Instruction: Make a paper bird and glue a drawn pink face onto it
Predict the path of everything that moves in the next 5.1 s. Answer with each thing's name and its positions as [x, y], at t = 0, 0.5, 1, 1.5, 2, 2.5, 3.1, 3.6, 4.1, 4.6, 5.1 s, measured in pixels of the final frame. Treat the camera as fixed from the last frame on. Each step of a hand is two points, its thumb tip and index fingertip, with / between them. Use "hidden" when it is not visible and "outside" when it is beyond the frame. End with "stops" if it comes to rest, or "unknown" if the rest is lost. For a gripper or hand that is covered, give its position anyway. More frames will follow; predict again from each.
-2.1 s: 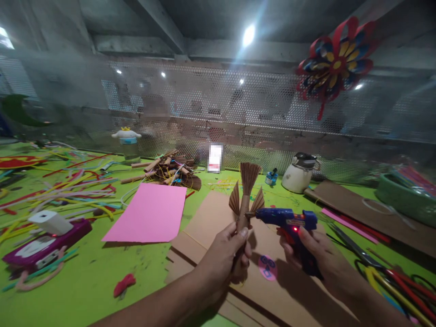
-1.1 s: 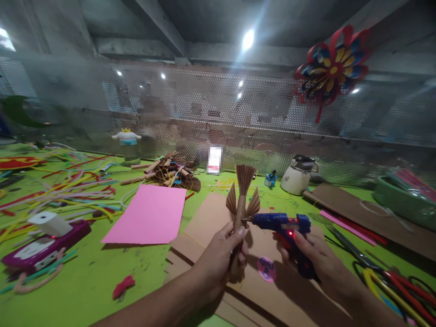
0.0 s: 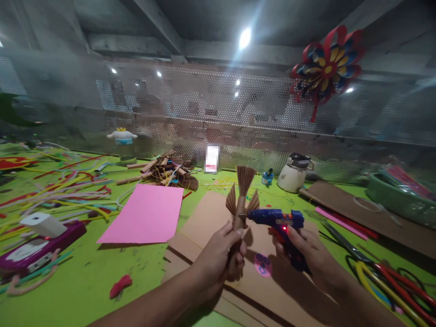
brown pleated paper bird: [240, 212] [241, 212] [241, 212] [239, 212] [240, 212] [233, 210] [238, 211] [236, 211] [221, 203] [229, 210] [233, 210]
blue hot glue gun: [280, 223] [280, 225] [279, 224] [280, 226] [278, 224] [283, 225] [280, 231] [283, 228] [268, 226] [260, 224] [263, 230]
left hand: [245, 230]/[246, 231] [245, 232]/[246, 230] [246, 233]/[247, 231] [244, 232]/[244, 232] [244, 233]/[244, 234] [237, 226]/[241, 225] [239, 226]/[240, 234] [237, 226]/[239, 231] [222, 213]/[228, 216] [230, 221]/[232, 225] [233, 224]/[235, 228]
right hand: [285, 228]/[273, 240] [284, 228]/[271, 239] [282, 230]/[271, 240] [282, 230]/[271, 242] [282, 228]/[270, 239] [286, 227]/[272, 239] [282, 239]/[276, 255] [284, 235]/[278, 251] [274, 237]/[270, 228] [273, 232]/[264, 220] [269, 274]/[271, 267]

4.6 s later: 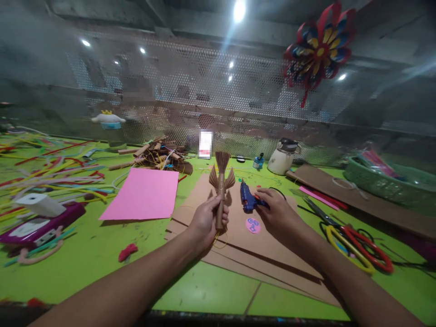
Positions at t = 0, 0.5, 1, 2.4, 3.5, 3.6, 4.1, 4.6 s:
brown pleated paper bird: [221, 187] [225, 187] [232, 190] [236, 179] [250, 184] stops
blue hot glue gun: [249, 199] [250, 209] stops
round pink paper face: [253, 225] [253, 225] [254, 226] [255, 205] [249, 197] stops
left hand: [223, 197]/[224, 200] [225, 200]/[227, 202] [230, 199]/[236, 204] [237, 193]/[242, 201] [248, 208]/[250, 215] [249, 205]/[249, 217] stops
right hand: [260, 205]/[253, 196] [255, 237]/[257, 232] [255, 228]/[257, 230] [261, 207]/[261, 214] [255, 203]/[253, 209] [255, 203]/[253, 210] [252, 203]/[254, 213] [254, 203]/[257, 214]

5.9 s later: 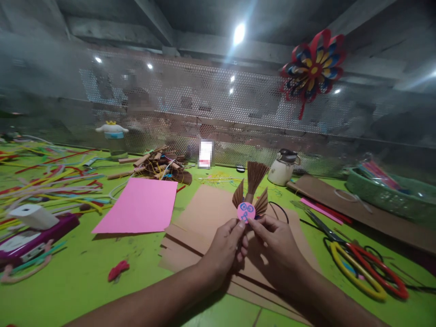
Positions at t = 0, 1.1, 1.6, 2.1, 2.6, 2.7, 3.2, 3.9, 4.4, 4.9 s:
brown pleated paper bird: [249, 199] [239, 195] [225, 184] [218, 178] [229, 182] [228, 184] [223, 189] [217, 185] [227, 194] [230, 195]
blue hot glue gun: [250, 225] [250, 225] [250, 225] [250, 225] [250, 225] [250, 225] [248, 216] [273, 200] [274, 211] [273, 211]
round pink paper face: [246, 213] [237, 207] [223, 197] [217, 192] [226, 196] [225, 197] [221, 192] [215, 191] [224, 196] [227, 197]
left hand: [247, 220]/[246, 236] [244, 220]/[241, 228] [232, 208]/[229, 213] [224, 202]/[222, 205] [231, 208]/[229, 209] [230, 208]/[229, 209] [223, 204]/[222, 209] [220, 202]/[220, 206] [226, 207]/[231, 211] [228, 210]/[233, 214]
right hand: [249, 219]/[251, 232] [254, 217]/[257, 232] [266, 211]/[271, 225] [265, 209]/[259, 207] [249, 194]/[244, 175] [255, 191]/[252, 175] [265, 225]/[253, 215] [268, 210]/[263, 204] [277, 218]/[264, 226] [274, 219]/[266, 230]

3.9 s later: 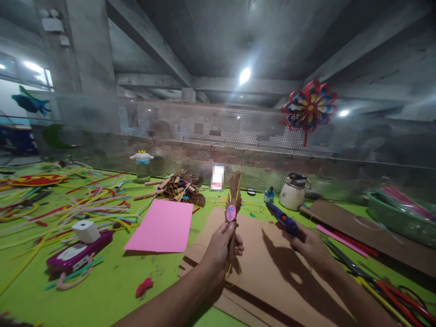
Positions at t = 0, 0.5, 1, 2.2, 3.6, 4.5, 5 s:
brown pleated paper bird: [233, 207] [242, 216] [245, 217] [246, 218] [245, 218] [241, 217] [240, 216]
blue hot glue gun: [286, 223] [287, 234] [286, 233] [286, 234] [285, 235] [285, 231] [261, 238]
round pink paper face: [231, 213] [239, 218] [242, 219] [243, 219] [242, 220] [239, 217] [237, 219]
left hand: [236, 223]/[236, 228] [242, 228]/[246, 233] [244, 231]/[248, 236] [245, 231]/[249, 238] [241, 232]/[249, 236] [240, 231]/[246, 233] [240, 229]/[245, 234]
right hand: [283, 233]/[277, 228] [290, 241]/[279, 249] [288, 241]/[281, 254] [290, 244]/[282, 254] [290, 244]/[279, 251] [283, 241]/[281, 239] [273, 246]/[265, 240]

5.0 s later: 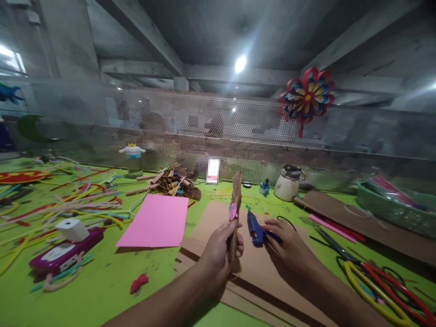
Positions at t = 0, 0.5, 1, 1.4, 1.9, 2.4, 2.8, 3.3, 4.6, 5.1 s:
brown pleated paper bird: [236, 209] [255, 211] [247, 211] [243, 208] [241, 208] [241, 207] [237, 203] [231, 196] [244, 216] [228, 211]
blue hot glue gun: [256, 230] [253, 218] [253, 218] [253, 218] [253, 218] [253, 218] [253, 218] [253, 218] [253, 218] [258, 231]
round pink paper face: [232, 212] [250, 220] [242, 218] [239, 216] [238, 216] [238, 217] [235, 211] [230, 205] hidden hidden
left hand: [236, 222]/[240, 227] [253, 232]/[249, 244] [247, 229]/[246, 238] [244, 227]/[245, 234] [244, 227]/[246, 233] [243, 226]/[246, 233] [241, 223]/[238, 227] [232, 215]/[231, 224] [245, 228]/[238, 231] [232, 216]/[231, 227]
right hand: [268, 237]/[260, 231] [267, 201]/[266, 207] [263, 224]/[260, 223] [255, 237]/[249, 225] [252, 237]/[247, 227] [250, 239]/[246, 226] [276, 218]/[271, 210] [277, 213]/[275, 216] [267, 210]/[262, 205] [273, 241]/[263, 234]

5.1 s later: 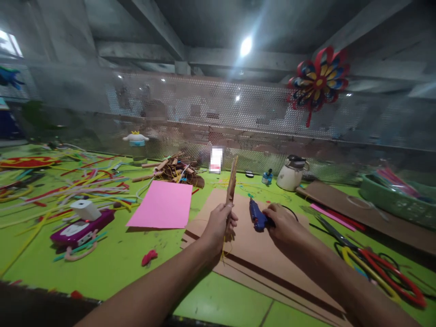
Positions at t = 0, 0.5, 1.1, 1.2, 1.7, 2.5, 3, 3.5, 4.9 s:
brown pleated paper bird: [230, 196] [229, 195] [234, 196] [234, 196] [235, 196] [235, 196] [233, 198] [231, 196] [252, 196]
blue hot glue gun: [258, 216] [267, 213] [264, 213] [264, 213] [265, 213] [264, 213] [264, 215] [273, 205] [261, 220]
left hand: [234, 202]/[233, 212] [231, 201]/[231, 210] [236, 205]/[236, 214] [237, 205]/[236, 214] [237, 205]/[236, 214] [237, 206]/[236, 214] [235, 205]/[236, 211] [232, 205]/[235, 211] [246, 213]/[245, 222]
right hand: [272, 226]/[263, 219] [269, 225]/[263, 226] [265, 224]/[264, 233] [265, 223]/[266, 233] [265, 222]/[267, 233] [264, 223]/[266, 233] [263, 225]/[266, 234] [269, 214]/[267, 215] [257, 186]/[259, 192]

